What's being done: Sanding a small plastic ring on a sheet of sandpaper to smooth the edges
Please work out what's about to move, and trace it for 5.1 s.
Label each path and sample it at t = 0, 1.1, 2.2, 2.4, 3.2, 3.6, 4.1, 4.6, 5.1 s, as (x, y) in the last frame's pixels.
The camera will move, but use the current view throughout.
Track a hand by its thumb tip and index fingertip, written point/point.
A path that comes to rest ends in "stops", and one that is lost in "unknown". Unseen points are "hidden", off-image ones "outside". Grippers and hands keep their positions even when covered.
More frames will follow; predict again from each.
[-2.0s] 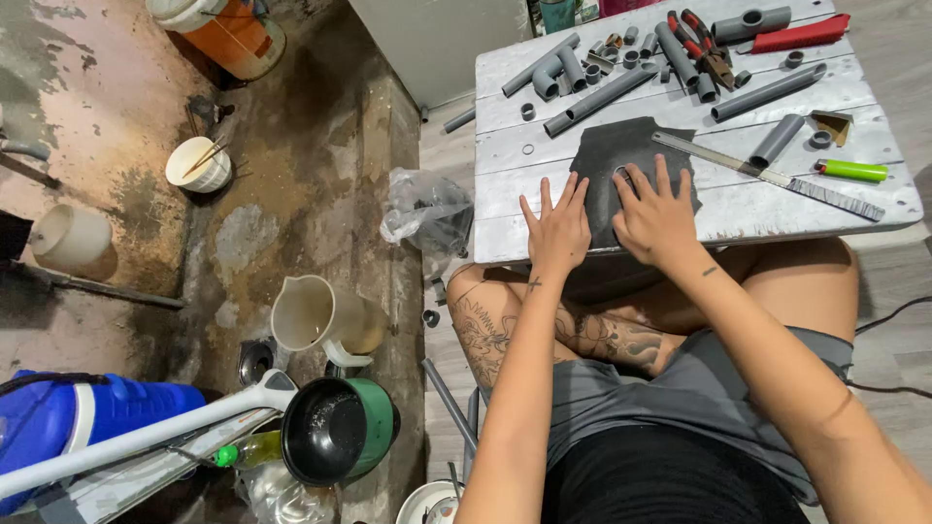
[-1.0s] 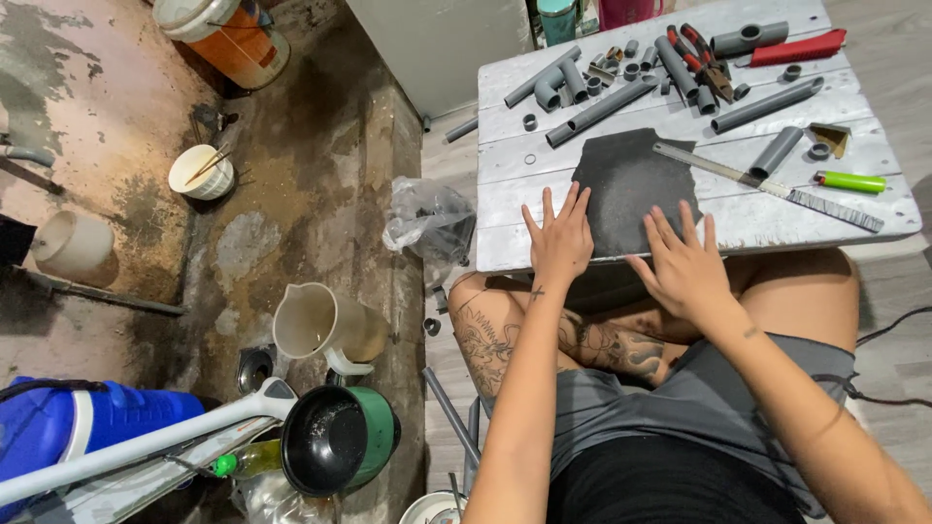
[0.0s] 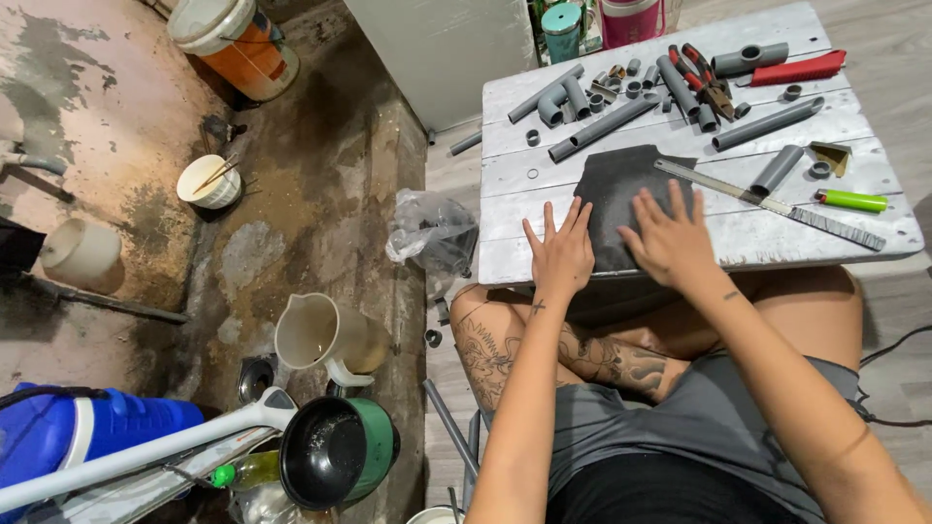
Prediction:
small gray plastic ring: (641, 215) (641, 215) (642, 241) (644, 237) (649, 220) (651, 200) (663, 180) (657, 184) (646, 187)
left hand: (582, 233)/(589, 204) (585, 235)/(592, 206) (585, 232)/(594, 205) (585, 233)/(593, 205) (583, 219)/(576, 199) (510, 206)/(515, 241) (600, 214)/(610, 194) (602, 230)/(614, 198) (601, 233)/(613, 198)
right hand: (618, 230)/(637, 200) (657, 238)/(652, 212) (633, 281)/(634, 248) (614, 241)/(611, 209) (658, 239)/(657, 233) (660, 238)/(662, 236) (677, 228)/(670, 218) (660, 255)/(658, 221) (629, 278)/(627, 237)

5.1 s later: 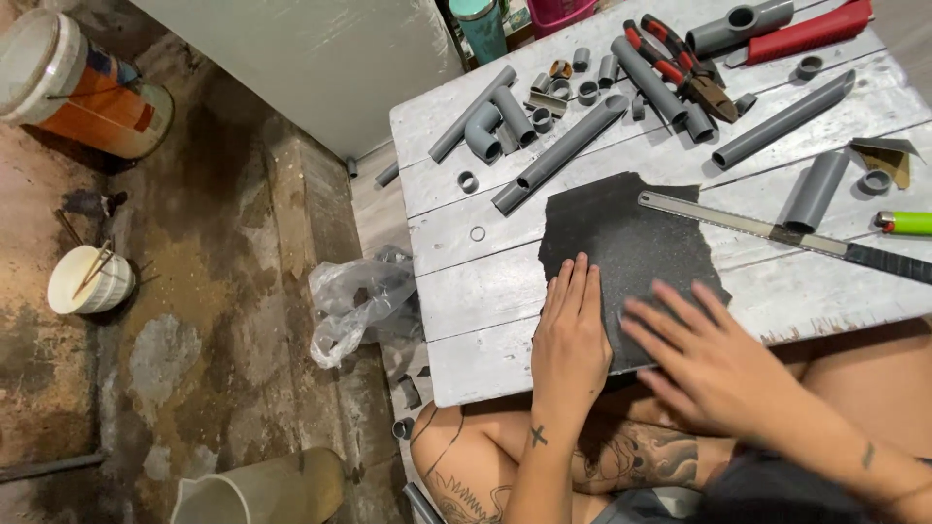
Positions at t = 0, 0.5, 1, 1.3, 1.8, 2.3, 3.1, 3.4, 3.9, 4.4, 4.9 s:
small gray plastic ring: (652, 294) (638, 304) (623, 315) (630, 311) (643, 303) (655, 296) hidden hidden hidden hidden hidden
left hand: (585, 319)/(592, 268) (580, 324)/(593, 268) (581, 323)/(593, 265) (576, 325)/(592, 268) (572, 324)/(588, 265) (560, 318)/(589, 265) (562, 307)/(563, 256) stops
right hand: (637, 382)/(623, 323) (656, 337)/(637, 281) (632, 399)/(615, 323) (649, 363)/(620, 307) (642, 361)/(616, 305) (655, 375)/(647, 305) (648, 362)/(637, 277) (604, 358)/(590, 286) (617, 310)/(614, 239) (656, 345)/(662, 264) (599, 363)/(596, 294)

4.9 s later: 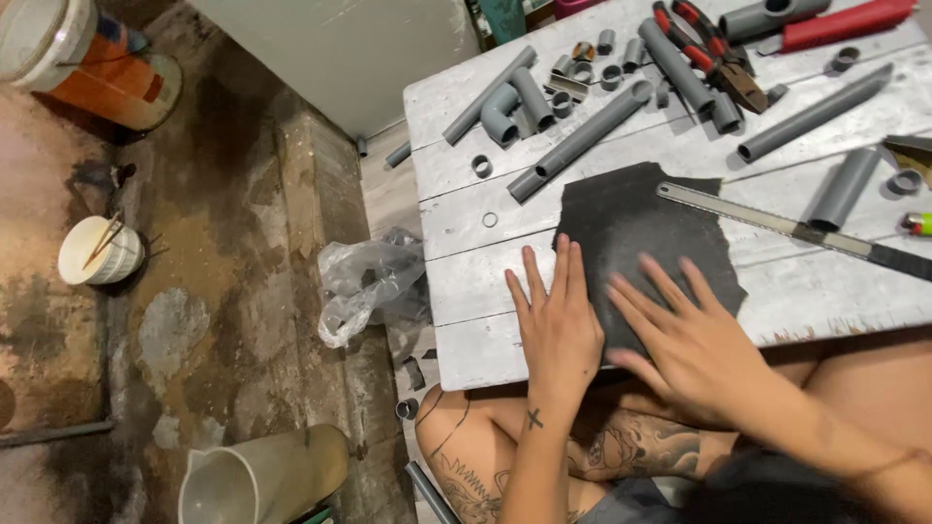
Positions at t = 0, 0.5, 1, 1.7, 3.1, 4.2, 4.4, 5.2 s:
right hand: (610, 357)/(610, 288) (623, 304)/(635, 233) (583, 363)/(611, 291) (600, 359)/(619, 290) (575, 356)/(609, 295) (588, 376)/(593, 307) (642, 287)/(656, 231) (620, 392)/(629, 304)

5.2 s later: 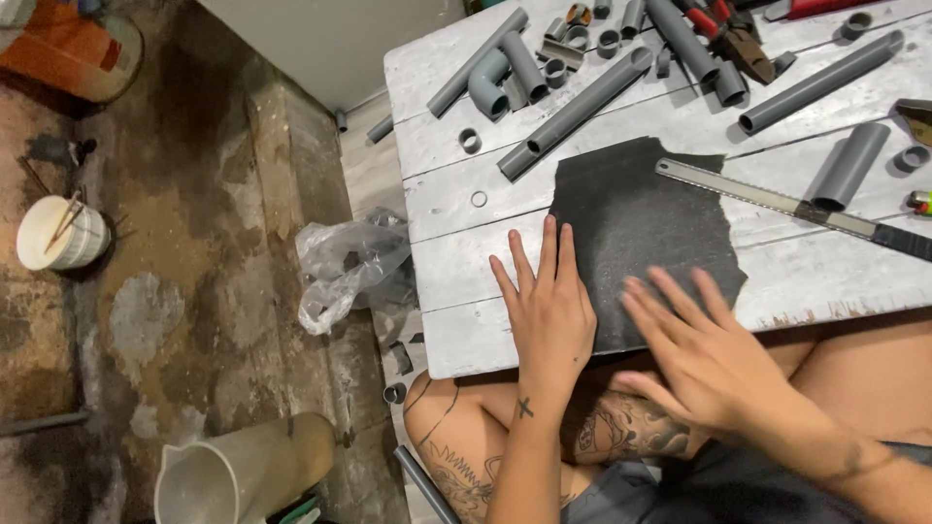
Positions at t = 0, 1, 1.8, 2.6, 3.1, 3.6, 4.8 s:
small gray plastic ring: hidden hidden (665, 284) (679, 326) (672, 284) (665, 262) hidden
right hand: (615, 383)/(626, 292) (668, 375)/(663, 302) (689, 299)/(689, 268) (707, 335)/(699, 330) (691, 282)/(682, 275) (718, 258)/(709, 243) (713, 264)/(675, 237)

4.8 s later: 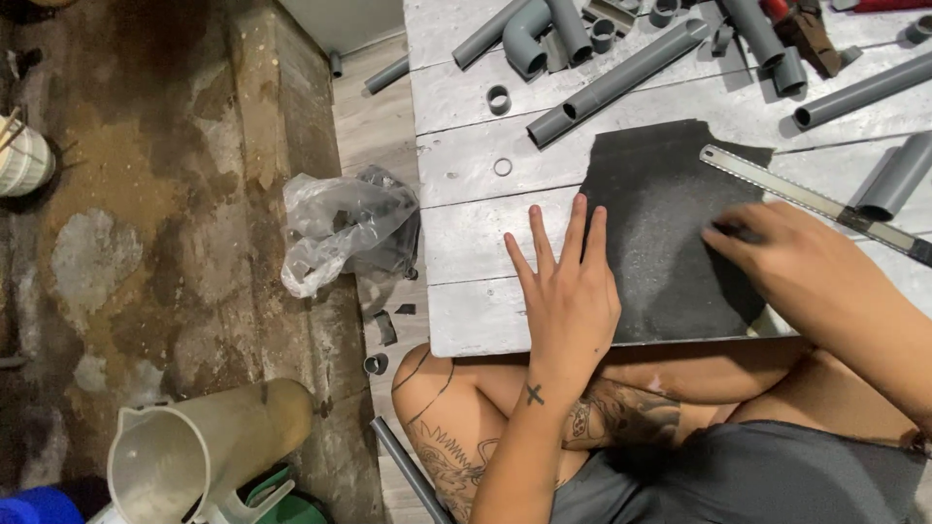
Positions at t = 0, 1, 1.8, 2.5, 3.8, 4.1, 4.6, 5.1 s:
left hand: (600, 266)/(600, 210) (610, 260)/(613, 212) (630, 256)/(619, 206) stops
right hand: (742, 264)/(708, 232) (671, 247)/(652, 228) (711, 256)/(664, 240) (689, 245)/(680, 226) (712, 333)/(695, 285) (681, 229)/(671, 216) (676, 239)/(674, 222) (700, 249)/(683, 222)

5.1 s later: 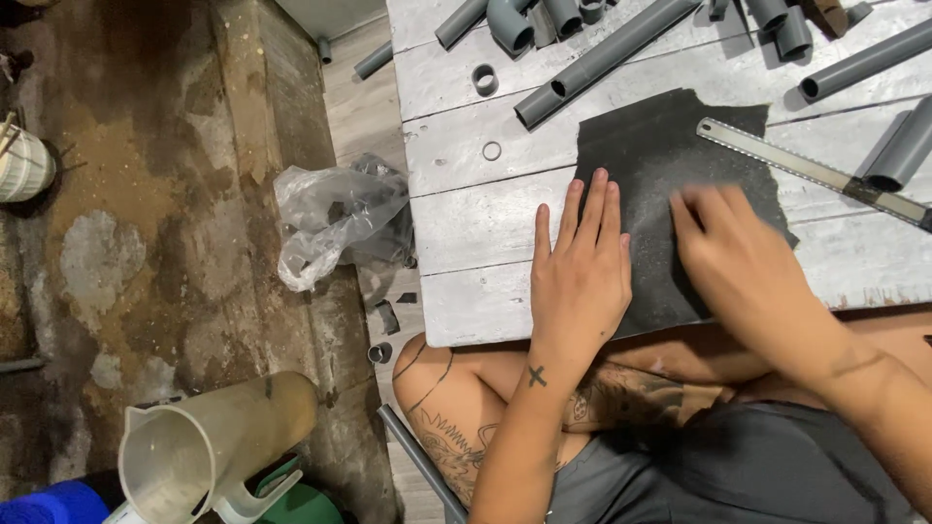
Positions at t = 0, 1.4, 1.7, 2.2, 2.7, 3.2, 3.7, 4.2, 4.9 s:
right hand: (701, 231)/(683, 203) (718, 302)/(702, 245) (699, 226)/(683, 199) (677, 316)/(674, 249) (742, 289)/(720, 237) (698, 216)/(683, 177) (662, 265)/(651, 248) (752, 278)/(732, 229) (744, 272)/(733, 222)

